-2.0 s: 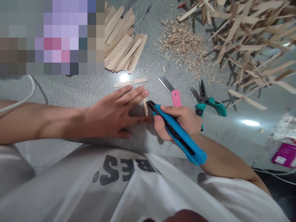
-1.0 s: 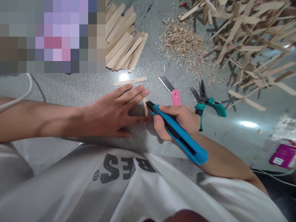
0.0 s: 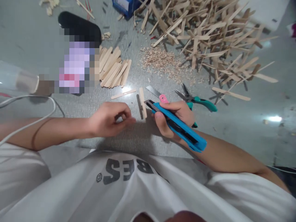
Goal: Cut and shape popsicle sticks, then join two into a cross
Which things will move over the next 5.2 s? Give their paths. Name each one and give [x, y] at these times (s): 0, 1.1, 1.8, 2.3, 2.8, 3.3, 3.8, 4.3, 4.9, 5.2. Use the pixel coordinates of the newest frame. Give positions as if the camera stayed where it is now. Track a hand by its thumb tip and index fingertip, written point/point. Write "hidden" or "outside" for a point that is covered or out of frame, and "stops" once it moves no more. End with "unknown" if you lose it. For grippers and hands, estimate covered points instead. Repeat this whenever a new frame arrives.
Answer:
blue utility knife: [176, 126] [179, 120] [181, 114] [178, 117] [177, 121] [183, 111] [183, 117] stops
wooden popsicle stick: [143, 102] [143, 95] [143, 93] [141, 95] [142, 96] [143, 93] [144, 96] [141, 96] [145, 97] [142, 101]
left hand: [134, 119]/[127, 121] [150, 100]/[139, 112] [151, 100]/[144, 108] [143, 103]/[141, 110] [151, 103]/[141, 110] [155, 101]/[144, 108] [151, 104]/[140, 92] [146, 105]/[143, 90] [141, 101]/[146, 101] [136, 104]/[143, 97]
right hand: [151, 115]/[154, 107] [153, 108]/[157, 102] [155, 107]/[160, 98] unknown

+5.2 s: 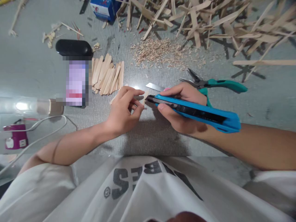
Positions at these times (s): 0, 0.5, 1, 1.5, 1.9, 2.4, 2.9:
blue utility knife: [192, 112] [200, 114] [195, 115] [182, 118] [182, 119] [177, 124] [177, 122]
left hand: [138, 105]/[144, 96] [148, 112]/[147, 100] [141, 108]/[147, 96] [152, 110]/[142, 99] [152, 110]/[141, 101] [149, 109]/[142, 103] [145, 107]/[143, 104]
right hand: [156, 105]/[161, 101] [159, 107]/[162, 104] [156, 109]/[160, 106] [149, 110]/[154, 106] [149, 111]/[153, 107] [149, 113]/[152, 114] [147, 110]/[156, 110]

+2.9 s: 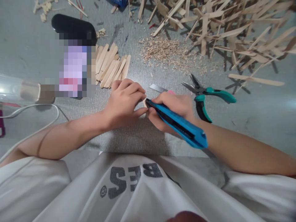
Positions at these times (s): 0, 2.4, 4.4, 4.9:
blue utility knife: [177, 123] [189, 106] hidden hidden
wooden popsicle stick: [145, 103] [146, 89] hidden [167, 120]
left hand: [145, 106]/[143, 102] [159, 95]/[141, 97] unknown
right hand: [149, 109]/[158, 110] [169, 105]/[179, 92] unknown

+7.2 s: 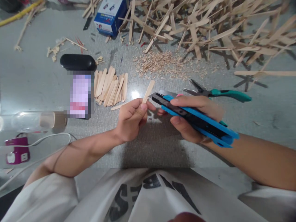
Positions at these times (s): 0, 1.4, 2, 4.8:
blue utility knife: [193, 119] [199, 108] [201, 107] hidden
wooden popsicle stick: [147, 96] [148, 96] [148, 97] [162, 103]
left hand: [151, 98]/[151, 113] [154, 98]/[155, 110] [154, 100]/[154, 107] [157, 109]/[152, 116]
right hand: [166, 119]/[167, 104] [175, 110]/[168, 96] [178, 105]/[174, 95] unknown

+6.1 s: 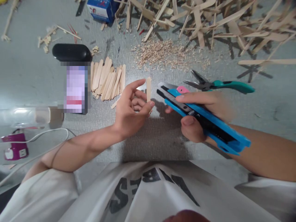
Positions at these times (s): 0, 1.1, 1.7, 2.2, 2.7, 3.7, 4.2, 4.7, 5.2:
blue utility knife: [203, 119] [191, 127] [190, 125] [207, 107] [200, 105] [194, 121] [193, 130] [195, 126] [214, 96]
wooden popsicle stick: [149, 94] [148, 95] [147, 94] [151, 102] [148, 102] [151, 102] [153, 104] stops
left hand: [155, 101]/[143, 83] [152, 102]/[146, 92] [152, 101]/[145, 93] [156, 110]/[157, 98] [154, 109]/[146, 90] [157, 109]/[151, 91] [155, 107]/[151, 97] [156, 108]/[152, 95] [166, 114]/[151, 95]
right hand: [176, 121]/[169, 101] [166, 120]/[160, 117] [164, 122]/[160, 109] [178, 100]/[177, 85] [175, 100]/[172, 85] [161, 110]/[159, 106] [165, 113]/[160, 111] [164, 110]/[164, 110] [162, 95]/[166, 99]

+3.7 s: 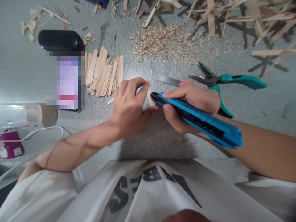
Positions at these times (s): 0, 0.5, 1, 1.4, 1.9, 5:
blue utility knife: [198, 120] [196, 131] [199, 126] [222, 93] [227, 90] [221, 114]
wooden popsicle stick: [150, 99] [153, 101] [152, 101] [153, 101] [153, 101] [152, 90]
left hand: [157, 106]/[150, 86] [154, 104]/[151, 93] [156, 104]/[152, 91] [166, 112]/[151, 90] [157, 109]/[153, 91] [167, 98]/[150, 103]
right hand: [161, 107]/[160, 104] [165, 110]/[160, 109] [164, 107]/[165, 108] [163, 90]/[167, 96] [168, 93]/[170, 101] [164, 103]/[171, 91]

